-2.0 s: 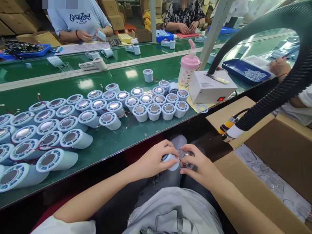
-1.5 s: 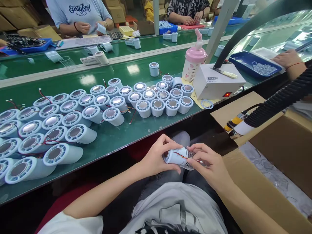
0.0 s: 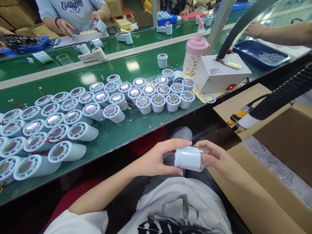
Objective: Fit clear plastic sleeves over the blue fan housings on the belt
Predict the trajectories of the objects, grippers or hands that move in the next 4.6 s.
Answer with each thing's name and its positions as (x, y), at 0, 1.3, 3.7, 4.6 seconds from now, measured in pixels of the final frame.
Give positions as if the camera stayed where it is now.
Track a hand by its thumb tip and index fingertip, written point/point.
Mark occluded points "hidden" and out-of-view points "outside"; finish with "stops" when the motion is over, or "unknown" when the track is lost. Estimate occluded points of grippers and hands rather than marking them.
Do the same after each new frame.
blue fan housing: hidden hidden (149, 147) (178, 154)
clear plastic sleeve: hidden hidden (210, 166) (188, 155)
left hand: (186, 176)/(192, 145) (185, 176)/(191, 142) (147, 132)/(156, 148) (184, 173)/(187, 145)
right hand: (200, 154)/(195, 149) (199, 169)/(193, 146) (203, 172)/(194, 156) (190, 149)/(198, 161)

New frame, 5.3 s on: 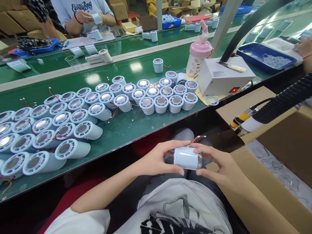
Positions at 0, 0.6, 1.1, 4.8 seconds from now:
blue fan housing: (147, 105) (147, 105) (147, 105) (160, 139)
left hand: (186, 178)/(192, 143) (186, 183)/(194, 146) (184, 181)/(195, 148) (159, 128)/(165, 133)
right hand: (196, 170)/(194, 153) (199, 159)/(195, 150) (200, 147)/(195, 160) (198, 175)/(189, 158)

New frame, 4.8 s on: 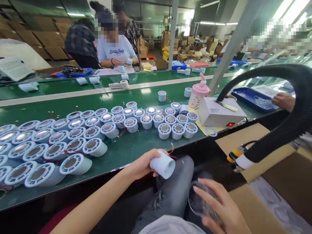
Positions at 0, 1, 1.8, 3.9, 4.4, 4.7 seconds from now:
blue fan housing: (163, 164) (183, 179) (184, 184) hidden hidden hidden
clear plastic sleeve: (201, 200) (188, 182) (190, 187) hidden hidden hidden
blue fan housing: hidden hidden hidden (209, 173) (204, 177) (200, 180)
left hand: (163, 153)/(168, 159) (183, 198)/(189, 170) (183, 207)/(191, 170) (216, 167)/(215, 169) unknown
right hand: (199, 213)/(190, 190) (196, 173)/(202, 188) (194, 203)/(192, 178) unknown

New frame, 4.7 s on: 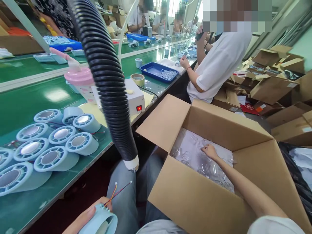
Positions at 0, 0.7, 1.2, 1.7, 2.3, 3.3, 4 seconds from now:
clear plastic sleeve: hidden (119, 217) outside outside outside outside outside
right hand: (200, 141)/(200, 141) outside/(105, 228) outside outside outside outside outside

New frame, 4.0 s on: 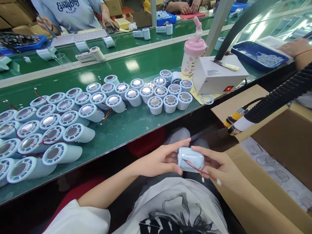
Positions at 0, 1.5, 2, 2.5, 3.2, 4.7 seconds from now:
blue fan housing: (156, 105) (149, 107) (149, 131) (165, 148) (173, 150) (180, 158)
clear plastic sleeve: hidden hidden hidden (254, 164) (183, 151) (187, 158)
left hand: (187, 175)/(192, 140) (158, 111)/(150, 107) (148, 120)/(154, 124) (169, 130)/(171, 140) (180, 167)/(182, 143) (180, 177)/(186, 144)

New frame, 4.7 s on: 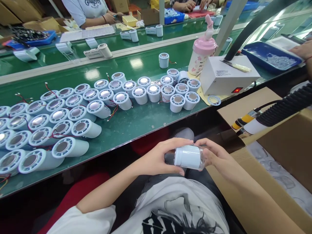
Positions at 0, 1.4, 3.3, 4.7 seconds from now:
blue fan housing: (122, 100) (122, 100) (125, 115) (177, 152)
left hand: (187, 177)/(194, 143) (189, 179)/(194, 144) (125, 120)/(119, 109) (180, 168)/(180, 138)
right hand: (200, 148)/(195, 149) (199, 176)/(204, 148) unknown

